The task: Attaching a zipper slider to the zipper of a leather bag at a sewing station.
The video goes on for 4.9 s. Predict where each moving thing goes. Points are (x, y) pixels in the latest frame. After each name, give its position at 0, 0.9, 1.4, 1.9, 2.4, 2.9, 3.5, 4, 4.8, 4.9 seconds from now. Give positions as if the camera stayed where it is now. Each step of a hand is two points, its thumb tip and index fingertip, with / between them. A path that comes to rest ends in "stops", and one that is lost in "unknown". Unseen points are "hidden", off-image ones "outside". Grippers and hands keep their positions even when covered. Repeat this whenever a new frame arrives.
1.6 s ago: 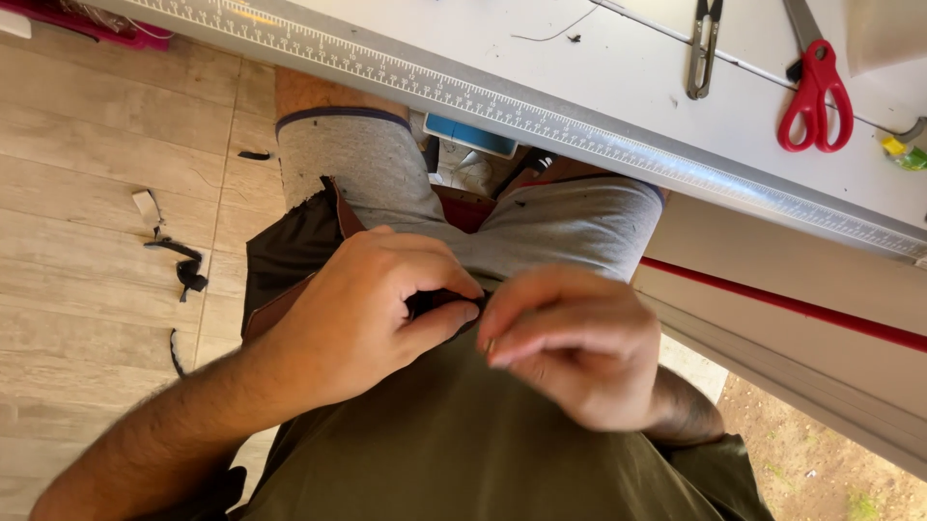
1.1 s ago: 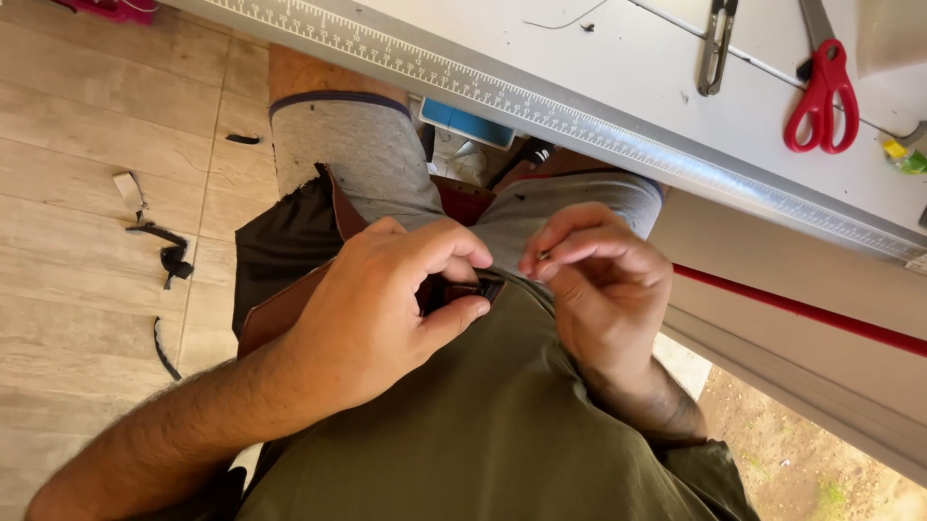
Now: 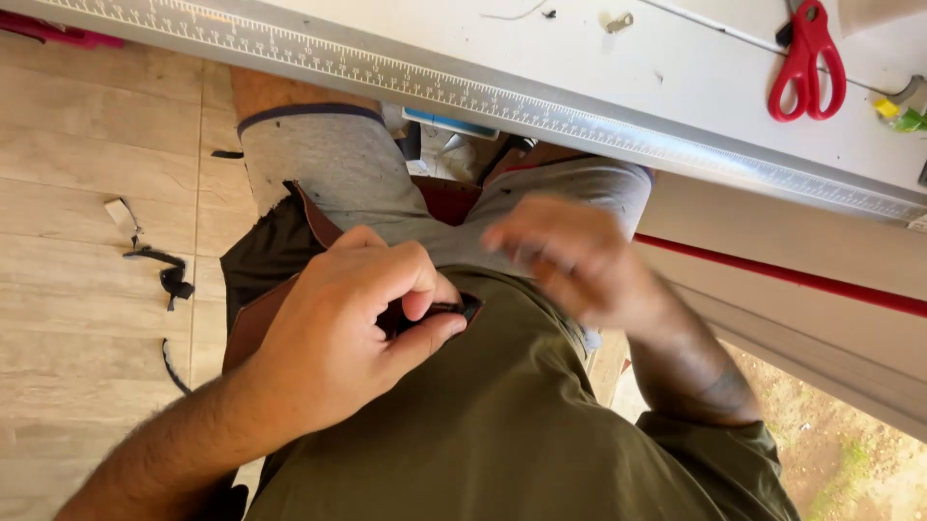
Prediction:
brown leather bag with black lining and zipper: (278, 278) (279, 285) (279, 281) (278, 280) (292, 270) (295, 269) (285, 264) (284, 263) (275, 249) (272, 247)
small metal zipper slider: (618, 23) (618, 23) (618, 23) (618, 23) (618, 23) (624, 97) (547, 218) (460, 352) (458, 434) (474, 352)
metal thread snips: (624, 100) (490, 303) (491, 304) (624, 164) (722, 59) stops
left hand: (458, 317)/(404, 316) (460, 325)/(407, 329) (463, 323)/(401, 327) (460, 329)/(393, 329) (469, 319)/(465, 321) (432, 305)/(435, 308) (414, 301)/(420, 299) (450, 357)/(411, 329) (425, 309)/(416, 314) (425, 308)/(413, 317)
right hand: (526, 260)/(496, 238) (490, 325)/(487, 298) (492, 323)/(491, 297) (624, 152)/(604, 155) (639, 65)/(637, 15) (637, 89)/(609, 93) (477, 359)/(460, 362) (476, 338)/(458, 348) (489, 406)/(484, 409) (495, 331)/(493, 340)

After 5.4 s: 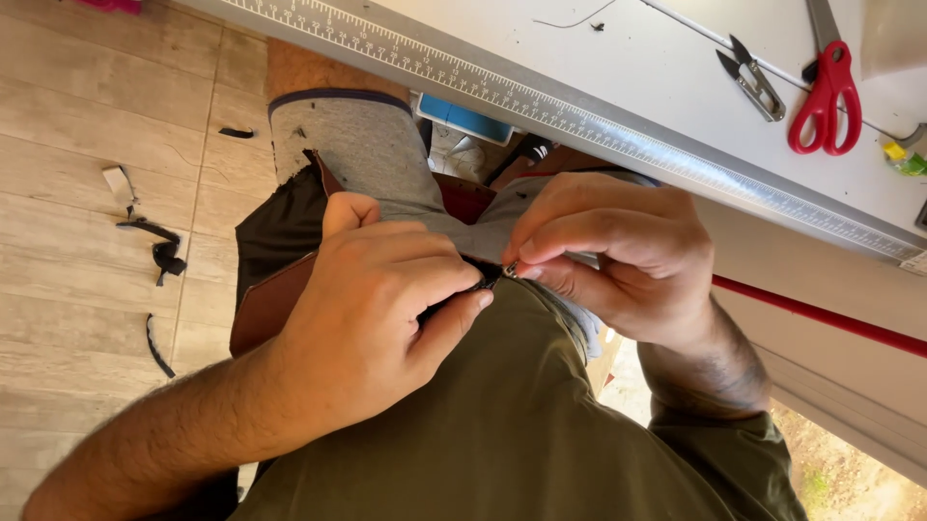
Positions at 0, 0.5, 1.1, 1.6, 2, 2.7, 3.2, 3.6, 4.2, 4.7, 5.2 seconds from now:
brown leather bag with black lining and zipper: (293, 253) (288, 263) (294, 257) (295, 245) (285, 245) (338, 178) (338, 179) (341, 181) (355, 183) (360, 184) (349, 170)
small metal zipper slider: (510, 269) (485, 287) (487, 291) (484, 297) (474, 286) (476, 274) (471, 278) (469, 280) (476, 270) (480, 273) (480, 261)
left hand: (487, 288)/(459, 306) (479, 286)/(438, 324) (479, 292)/(456, 315) (483, 306)/(456, 317) (473, 292)/(441, 311) (471, 280)/(456, 292) (464, 286)/(446, 297) (464, 287)/(442, 296) (466, 282)/(450, 271) (467, 273)/(460, 279) (467, 276)/(456, 267)
right hand: (522, 274)/(521, 260) (492, 289)/(512, 277) (495, 314)/(508, 285) (500, 291)/(500, 280) (487, 304)/(482, 276) (480, 293)/(485, 274) (490, 285)/(485, 264) (477, 276)/(474, 276) (483, 273)/(483, 256) stops

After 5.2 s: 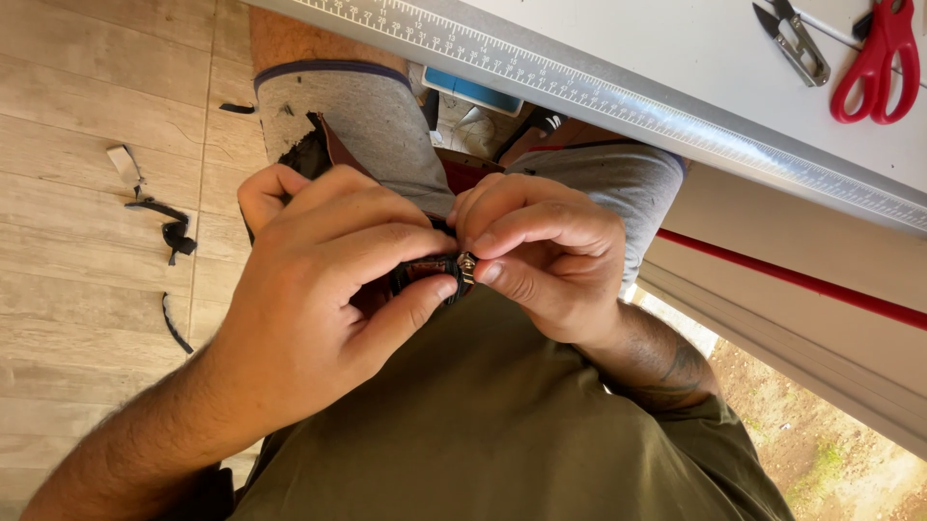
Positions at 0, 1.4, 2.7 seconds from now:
brown leather bag with black lining and zipper: (322, 156) (245, 213) (276, 166)
small metal zipper slider: (466, 263) (443, 272) (451, 254)
left hand: (459, 273)/(448, 261) (433, 273)/(396, 300) (426, 265)/(409, 277)
right hand: (480, 268)/(477, 256) (446, 282)/(446, 264) (448, 273)/(459, 249)

